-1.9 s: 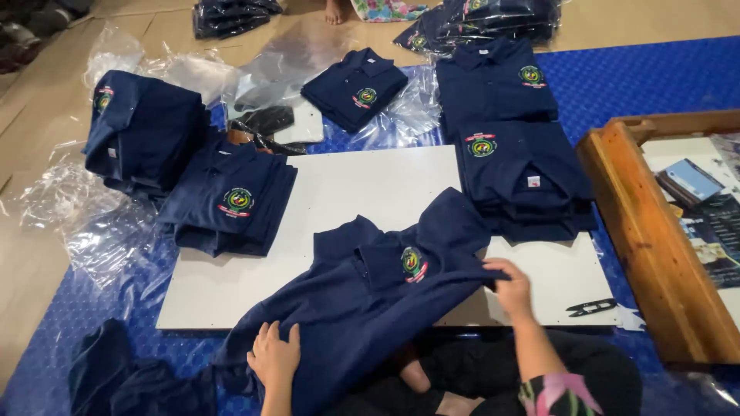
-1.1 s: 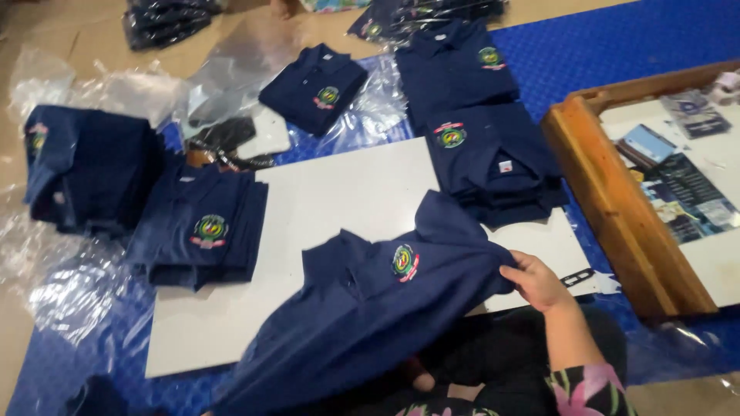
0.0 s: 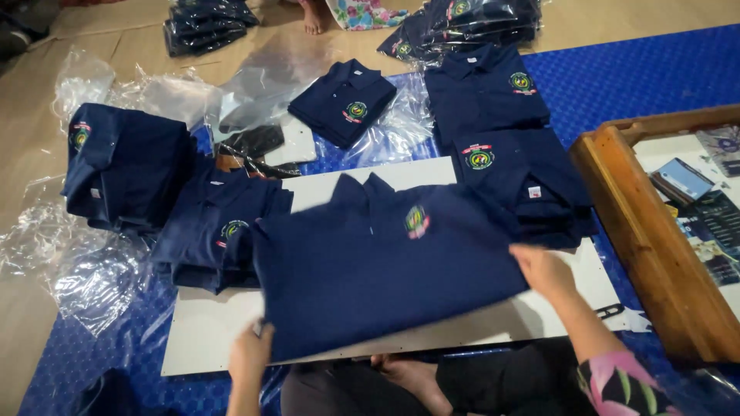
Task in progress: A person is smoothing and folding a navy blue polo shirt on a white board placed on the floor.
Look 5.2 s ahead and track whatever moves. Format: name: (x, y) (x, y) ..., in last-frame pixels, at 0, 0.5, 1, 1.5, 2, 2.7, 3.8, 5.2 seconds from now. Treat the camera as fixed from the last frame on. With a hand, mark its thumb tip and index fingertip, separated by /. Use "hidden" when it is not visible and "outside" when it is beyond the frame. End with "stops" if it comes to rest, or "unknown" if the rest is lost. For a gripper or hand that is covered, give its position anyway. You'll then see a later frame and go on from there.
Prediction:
navy blue polo shirt: (382, 263) (397, 334) (395, 333) (395, 335) (398, 333) (400, 335) stops
left hand: (270, 325)/(261, 320) (308, 378)/(288, 347) (418, 365)/(410, 327) (422, 383)/(418, 341) (388, 314)/(390, 309) stops
right hand: (521, 258)/(510, 248) (529, 323)/(535, 313) (414, 342)/(413, 307) (389, 322)/(404, 311) (399, 312)/(400, 309) (399, 313)/(400, 307) (401, 311)/(399, 309) (401, 318)/(401, 311)

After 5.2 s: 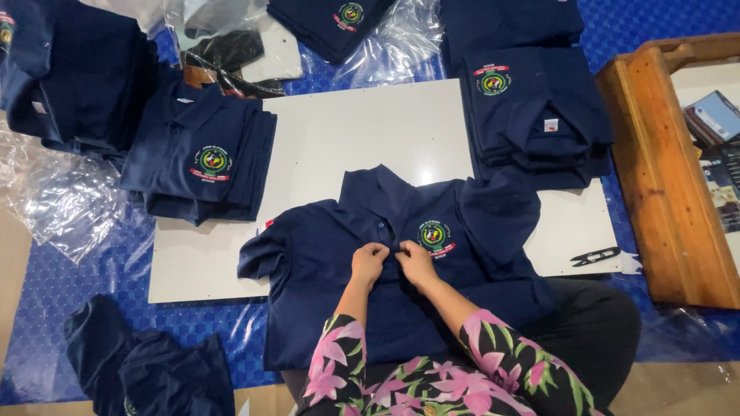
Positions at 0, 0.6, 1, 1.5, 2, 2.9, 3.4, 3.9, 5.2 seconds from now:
left hand: (387, 250)/(386, 249) (386, 250)/(387, 248) (384, 252)/(385, 249) (387, 247)/(384, 252) (385, 247)/(381, 249) (385, 248)/(382, 251) (385, 247)/(378, 253) (387, 249)/(381, 253) (435, 317)/(432, 301)
right hand: (396, 254)/(396, 248) (393, 252)/(392, 250) (391, 252)/(391, 253) (389, 253)/(394, 252) (391, 252)/(391, 249) (389, 251)/(393, 250) (389, 250)/(395, 251) (392, 241)/(394, 248) (398, 267)/(412, 252)

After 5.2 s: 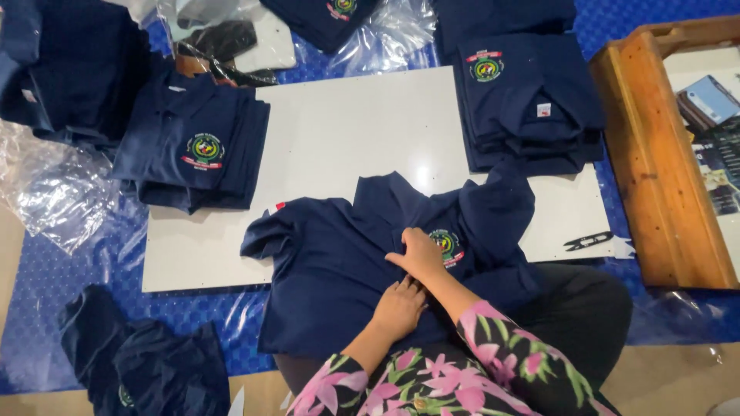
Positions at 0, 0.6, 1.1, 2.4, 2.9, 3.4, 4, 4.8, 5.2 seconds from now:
left hand: (428, 306)/(425, 291) (395, 238)/(395, 233) (392, 240)/(393, 236) (394, 238)/(389, 234) (394, 231)/(391, 234) (391, 233)/(391, 235) (401, 234)/(392, 239) (391, 238)/(391, 238) (392, 232)/(386, 230)
right hand: (390, 257)/(405, 243) (408, 236)/(409, 230) (400, 240)/(404, 238) (401, 232)/(405, 232) (405, 231)/(409, 233) (395, 237)/(397, 234) (397, 239)/(402, 240) (395, 240)/(397, 243) (400, 230)/(399, 230)

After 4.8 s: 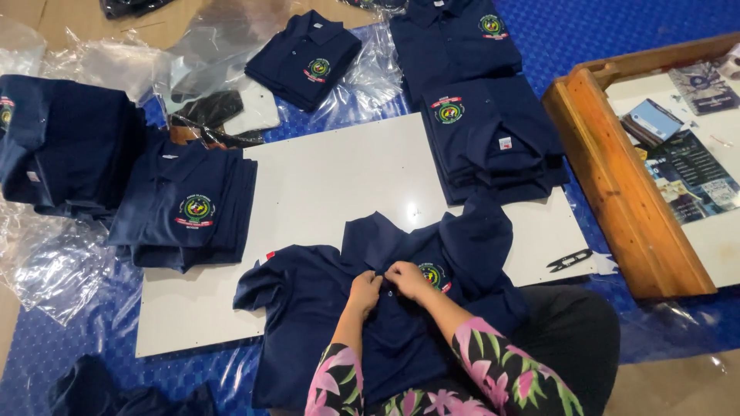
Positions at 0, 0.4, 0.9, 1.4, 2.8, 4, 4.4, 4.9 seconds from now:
navy blue polo shirt: (384, 314) (385, 308) (386, 309) (361, 241) (371, 301) (377, 308) (372, 299) (377, 308)
left hand: (380, 276)/(380, 276) (379, 269)/(373, 268) (297, 294)/(291, 291) (335, 285)/(310, 262) (394, 317)/(376, 275) (400, 333)/(388, 291) (375, 305)/(377, 286) (378, 280)/(375, 272)
right hand: (384, 278)/(386, 280) (387, 267)/(386, 267) (442, 241)/(443, 238) (428, 232)/(430, 207) (402, 234)/(404, 214) (403, 220)/(398, 222) (431, 258)/(428, 242) (423, 243)/(420, 236)

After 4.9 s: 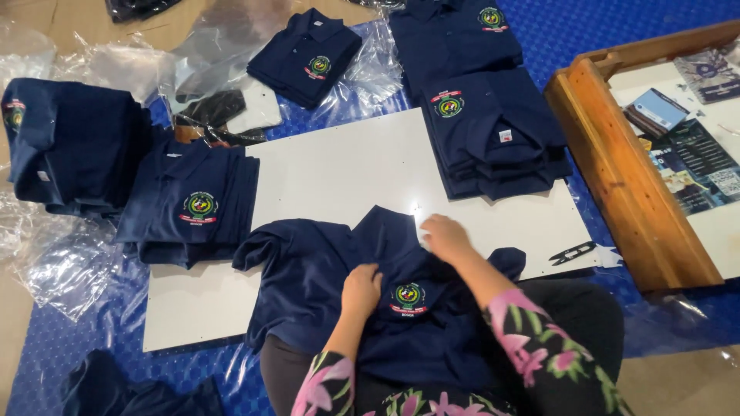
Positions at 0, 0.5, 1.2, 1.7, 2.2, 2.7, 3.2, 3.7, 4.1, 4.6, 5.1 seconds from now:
left hand: (380, 273)/(378, 265) (389, 258)/(379, 249) (365, 260)/(370, 261) (391, 265)/(383, 261) (389, 281)/(383, 277) (400, 254)/(389, 223) (399, 249)/(397, 248) (367, 243)/(358, 231) (356, 235)/(356, 234) (342, 232)/(344, 236) (365, 250)/(349, 228)
right hand: (425, 236)/(422, 228) (409, 238)/(405, 232) (412, 248)/(408, 246) (416, 237)/(426, 231) (416, 224)/(419, 226) (407, 233)/(405, 229) (402, 258)/(405, 244) (408, 250)/(399, 243) (402, 258)/(403, 256) (414, 251)/(410, 246) (417, 244)/(421, 237)

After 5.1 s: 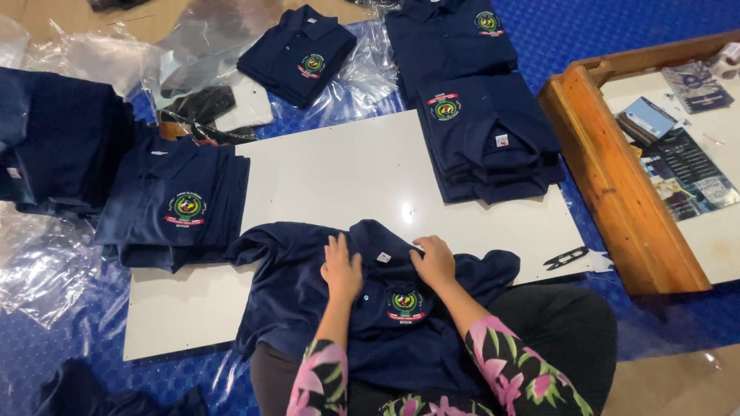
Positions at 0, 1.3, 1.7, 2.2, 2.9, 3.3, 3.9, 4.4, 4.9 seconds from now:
navy blue polo shirt: (375, 307) (367, 294) (368, 300) (370, 302) (371, 301) (372, 300) (355, 305) (337, 300) (338, 300)
left hand: (359, 257)/(343, 234) (402, 301)/(377, 266) (402, 305)/(378, 269) (402, 304)/(390, 274) (408, 307)/(404, 279) (399, 297)/(396, 285) (368, 323)/(377, 316) (370, 325)/(365, 307) (350, 292)/(340, 280)
right hand: (411, 251)/(415, 244) (388, 205)/(378, 192) (397, 248)/(407, 245) (411, 224)/(408, 213) (412, 276)/(410, 244) (451, 258)/(458, 247) (412, 247)/(413, 245) (373, 260)/(371, 258) (366, 279)/(357, 275)

